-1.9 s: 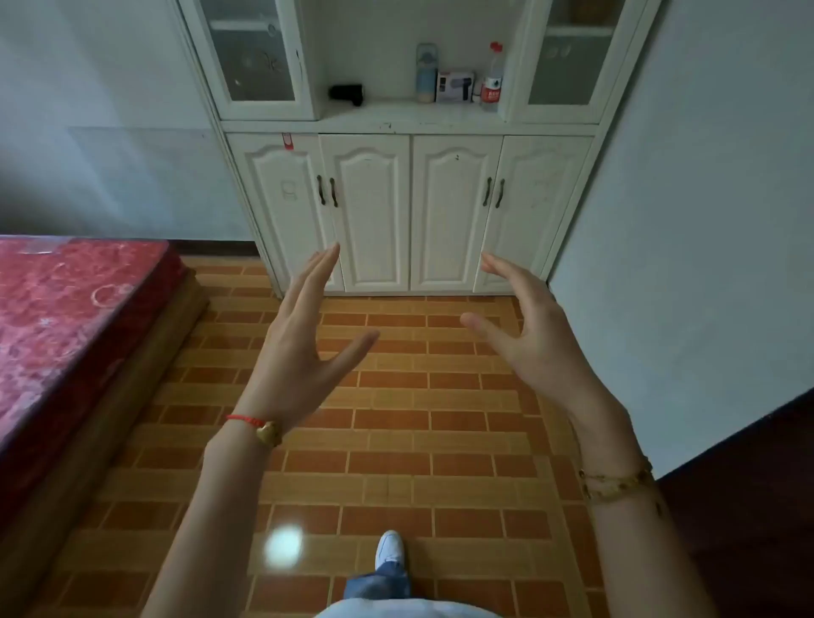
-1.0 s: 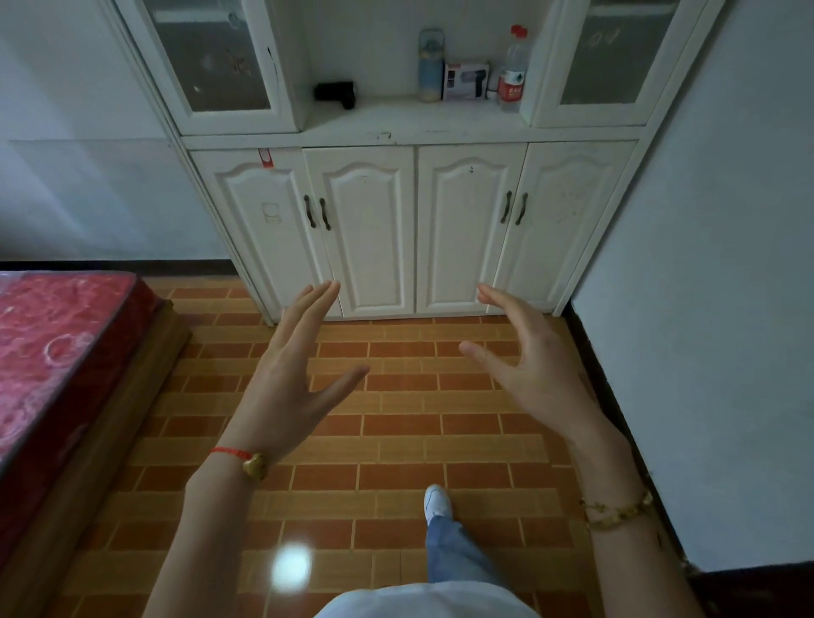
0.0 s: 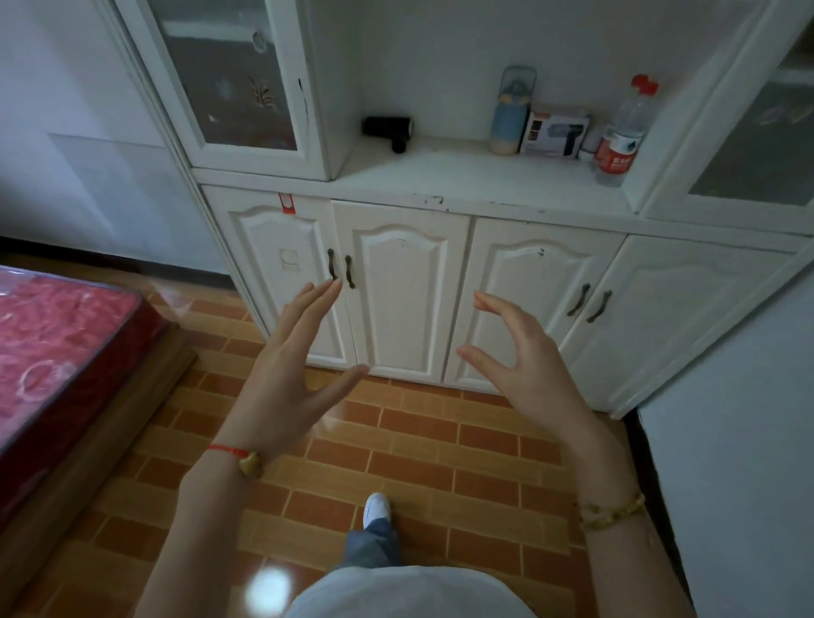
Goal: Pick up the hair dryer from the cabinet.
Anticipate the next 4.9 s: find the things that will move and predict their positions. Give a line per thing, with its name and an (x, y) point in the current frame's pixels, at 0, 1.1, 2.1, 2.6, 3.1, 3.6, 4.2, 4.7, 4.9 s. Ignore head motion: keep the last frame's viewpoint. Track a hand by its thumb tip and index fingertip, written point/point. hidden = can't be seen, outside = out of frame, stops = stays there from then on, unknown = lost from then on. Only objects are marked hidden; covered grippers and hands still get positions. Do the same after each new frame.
black hair dryer: (392, 129) (392, 129) (392, 129) (392, 129) (392, 129) (392, 126) (397, 123) (399, 113) (400, 113)
left hand: (365, 368)/(339, 282) (359, 158)/(341, 115) (350, 132)/(346, 95) (349, 133)/(345, 94) (364, 127)/(357, 86) (373, 140)/(365, 107) (375, 134)/(367, 113) (372, 97)/(378, 107) (373, 95)/(379, 102)
right hand: (460, 347)/(474, 293) (408, 149)/(417, 127) (384, 125)/(397, 107) (381, 127)/(395, 112) (385, 115)/(398, 107) (388, 128)/(406, 133) (394, 128)/(403, 136) (394, 124)/(406, 123) (395, 125)/(404, 123)

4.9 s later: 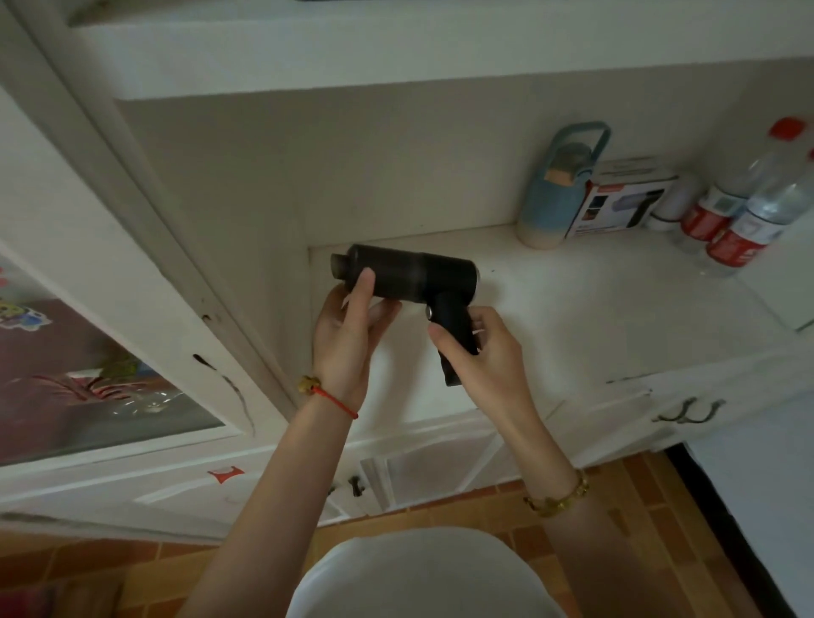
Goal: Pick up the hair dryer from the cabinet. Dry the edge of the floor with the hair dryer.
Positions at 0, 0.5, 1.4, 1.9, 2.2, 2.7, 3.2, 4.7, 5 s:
black hair dryer: (422, 280) (431, 303) (740, 469) outside outside outside outside outside outside
left hand: (368, 276)/(373, 271) (363, 299)/(379, 287) (652, 411)/(663, 401) outside outside outside outside outside outside
right hand: (433, 325)/(450, 318) (434, 344)/(419, 347) (721, 524)/(694, 505) outside outside outside outside outside outside

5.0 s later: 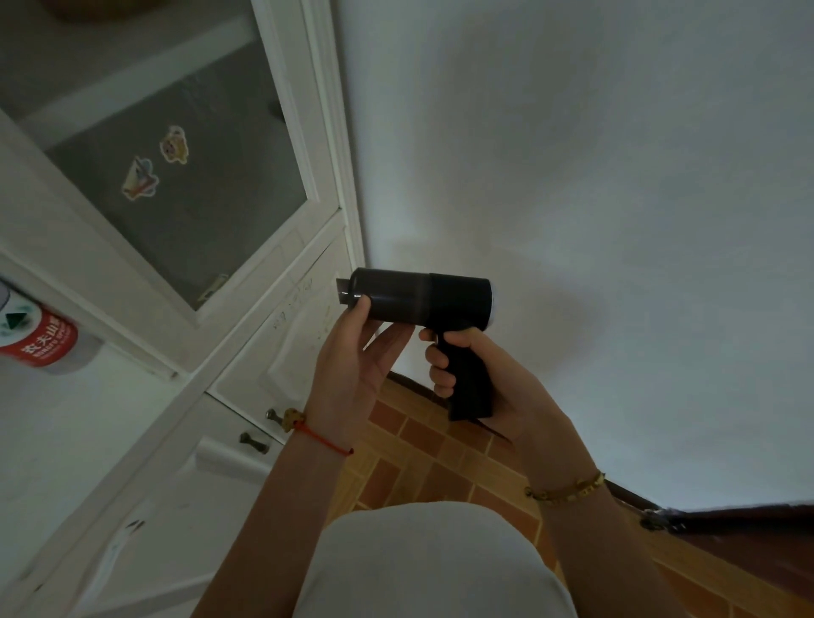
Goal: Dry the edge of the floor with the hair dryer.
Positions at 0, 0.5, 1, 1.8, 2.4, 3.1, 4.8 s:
black hair dryer: (431, 302) (421, 308) (408, 357) (401, 400) (386, 395) (379, 400) (360, 433)
left hand: (368, 302)/(383, 290) (370, 308)/(377, 305) (375, 358)/(382, 358) (383, 423)/(380, 423) (385, 436)/(381, 422) (389, 439)/(381, 422) (377, 466)/(369, 450)
right hand: (437, 338)/(422, 342) (425, 320)/(405, 339) (409, 364)/(406, 386) (398, 407)/(400, 411) (383, 402)/(388, 405) (377, 407)/(382, 405) (361, 442)/(365, 435)

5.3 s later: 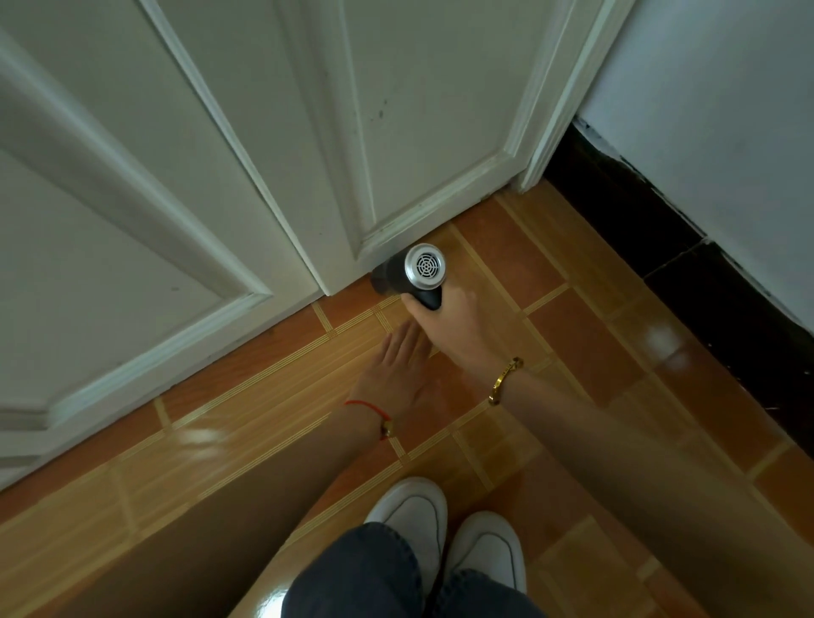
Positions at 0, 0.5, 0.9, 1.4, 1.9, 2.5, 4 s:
black hair dryer: (411, 273) (410, 277) (406, 278) (468, 259) (540, 249) (515, 239) (568, 210)
right hand: (404, 297)/(420, 288) (405, 300)/(421, 292) (403, 301)/(419, 293) (457, 277)/(476, 266) (525, 265)/(540, 268) (502, 255)/(517, 254) (551, 224)/(567, 225)

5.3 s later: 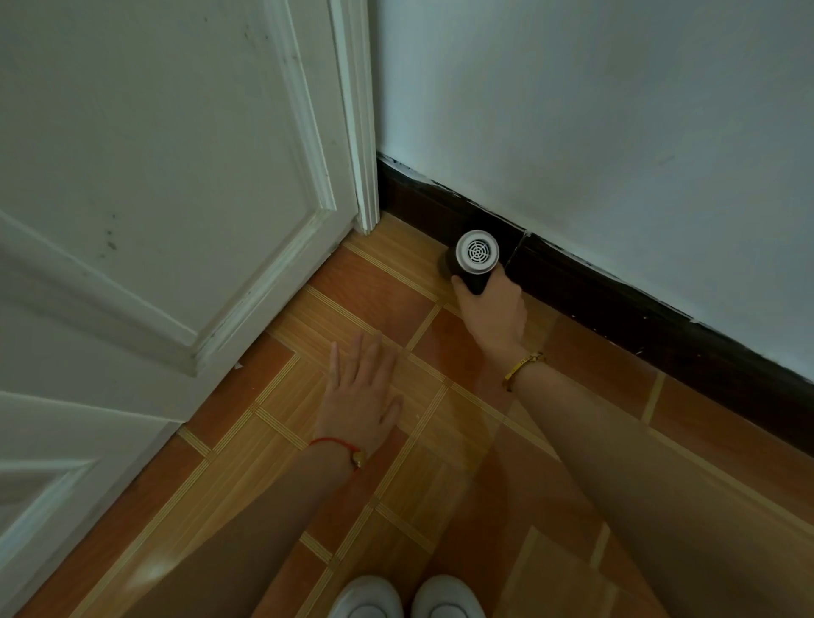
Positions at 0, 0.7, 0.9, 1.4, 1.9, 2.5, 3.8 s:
black hair dryer: (471, 260) (449, 276) (481, 269) (426, 288) (483, 282) (490, 301) (577, 319)
left hand: (403, 393)/(394, 341) (397, 397)/(388, 343) (401, 397)/(388, 342) (398, 399)/(386, 344) (412, 400)/(403, 346) (449, 408)/(442, 350) (502, 416)/(490, 360)
right hand: (455, 276)/(479, 267) (440, 295)/(462, 280) (468, 286)/(493, 275) (416, 308)/(438, 288) (469, 299)/(492, 287) (477, 318)/(495, 305) (561, 332)/(574, 330)

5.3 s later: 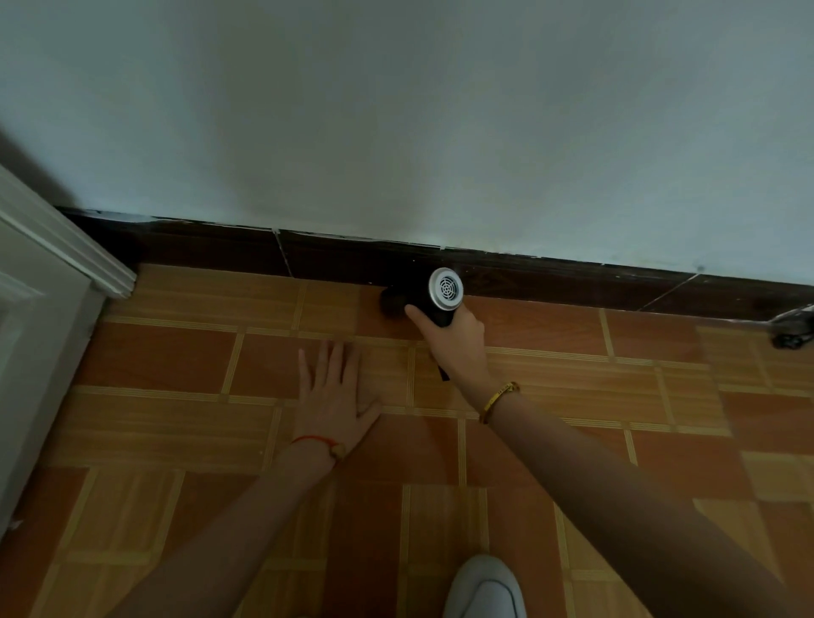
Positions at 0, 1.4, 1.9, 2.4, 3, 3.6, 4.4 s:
black hair dryer: (425, 296) (467, 298) (432, 314) (450, 311) (451, 301) (400, 301) (324, 322)
left hand: (384, 393)/(356, 341) (419, 394)/(381, 336) (419, 398)/(373, 341) (418, 391)/(372, 332) (404, 391)/(355, 335) (361, 398)/(308, 342) (302, 417)/(233, 365)
right hand: (408, 308)/(431, 300) (451, 306)/(467, 312) (418, 329)/(435, 329) (435, 323)/(454, 315) (434, 312)/(459, 299) (382, 314)/(409, 289) (307, 342)/(332, 316)

